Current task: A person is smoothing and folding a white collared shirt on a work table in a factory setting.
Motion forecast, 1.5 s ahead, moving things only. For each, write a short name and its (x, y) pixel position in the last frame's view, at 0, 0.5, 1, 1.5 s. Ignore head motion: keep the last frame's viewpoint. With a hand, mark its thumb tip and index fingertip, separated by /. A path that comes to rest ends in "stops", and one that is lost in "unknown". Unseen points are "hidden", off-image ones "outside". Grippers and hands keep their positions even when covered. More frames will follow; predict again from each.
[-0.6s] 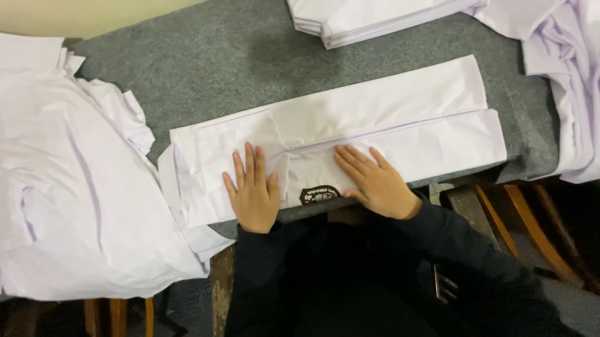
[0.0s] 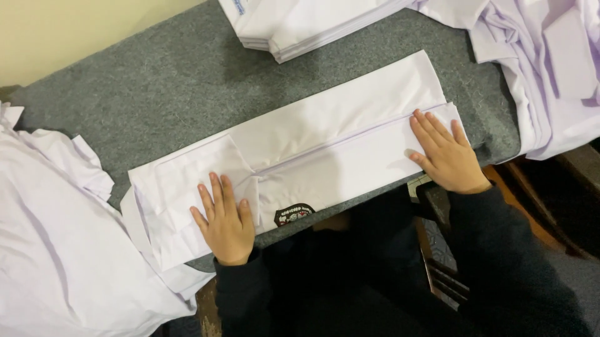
left hand: (244, 199)/(224, 177) (242, 202)/(223, 178) (419, 198)/(420, 159) (440, 148)/(444, 127)
right hand: (410, 156)/(411, 121) (426, 142)/(427, 111) (454, 141)/(472, 137) (454, 134)/(461, 131)

